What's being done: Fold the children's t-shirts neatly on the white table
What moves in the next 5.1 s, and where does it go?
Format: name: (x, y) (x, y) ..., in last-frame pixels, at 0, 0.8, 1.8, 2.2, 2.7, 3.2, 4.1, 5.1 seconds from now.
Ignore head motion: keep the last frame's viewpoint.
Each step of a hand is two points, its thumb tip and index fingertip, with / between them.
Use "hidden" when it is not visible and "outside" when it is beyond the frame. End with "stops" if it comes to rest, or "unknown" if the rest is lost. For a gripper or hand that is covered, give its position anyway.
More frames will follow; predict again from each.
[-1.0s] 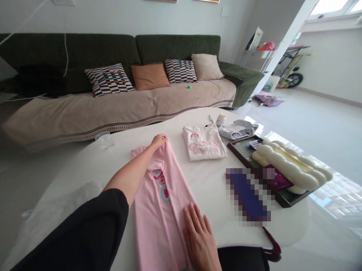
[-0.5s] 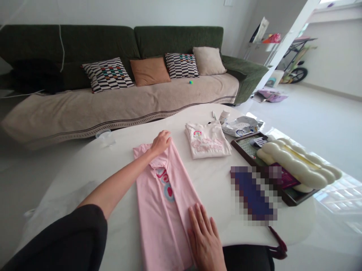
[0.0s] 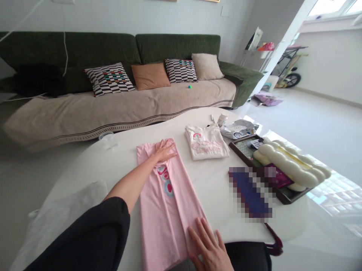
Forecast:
pink children's t-shirt: (167, 199) (163, 202) outside (156, 217) (157, 207) (154, 212) (158, 209) (159, 209)
left hand: (177, 153)/(175, 143) (169, 261)/(172, 220) outside (133, 196)/(137, 190) (132, 186)/(133, 183) (144, 196)/(149, 184) (153, 201)/(154, 184) (153, 201)/(154, 185)

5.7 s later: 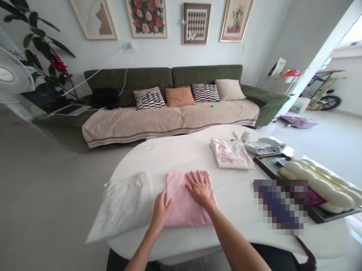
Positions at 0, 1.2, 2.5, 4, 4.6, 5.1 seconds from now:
pink children's t-shirt: (188, 199) (189, 198) (191, 196) (198, 194) (208, 211) (207, 209)
left hand: (172, 197)/(170, 187) (176, 214)/(177, 213) (174, 176)/(177, 170) (178, 184)/(182, 180) (214, 226)/(215, 213) (203, 207)/(201, 189)

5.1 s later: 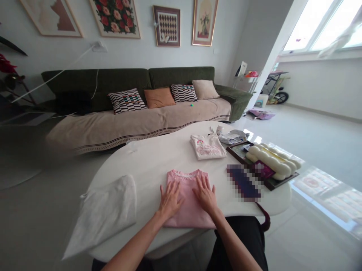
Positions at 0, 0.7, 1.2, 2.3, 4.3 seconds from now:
pink children's t-shirt: (188, 199) (188, 202) (194, 198) (210, 146) (213, 147)
light grey children's t-shirt: (105, 213) (105, 213) (105, 213) (105, 213) (160, 154)
left hand: (184, 198)/(182, 183) (170, 205)/(167, 197) (182, 195)/(180, 182) (166, 180)/(167, 175) (98, 122)/(89, 125)
right hand: (195, 190)/(197, 178) (212, 203)/(212, 199) (215, 186)/(211, 186) (206, 155)/(206, 149) (201, 113)/(202, 113)

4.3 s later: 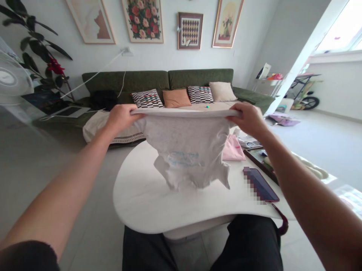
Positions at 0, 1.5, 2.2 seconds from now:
light grey children's t-shirt: (188, 147) (187, 192) (190, 183)
left hand: (145, 116)/(137, 118) (172, 166)/(173, 162) (183, 160)/(179, 154)
right hand: (230, 113)/(230, 114) (210, 161)/(206, 160) (209, 142)/(206, 140)

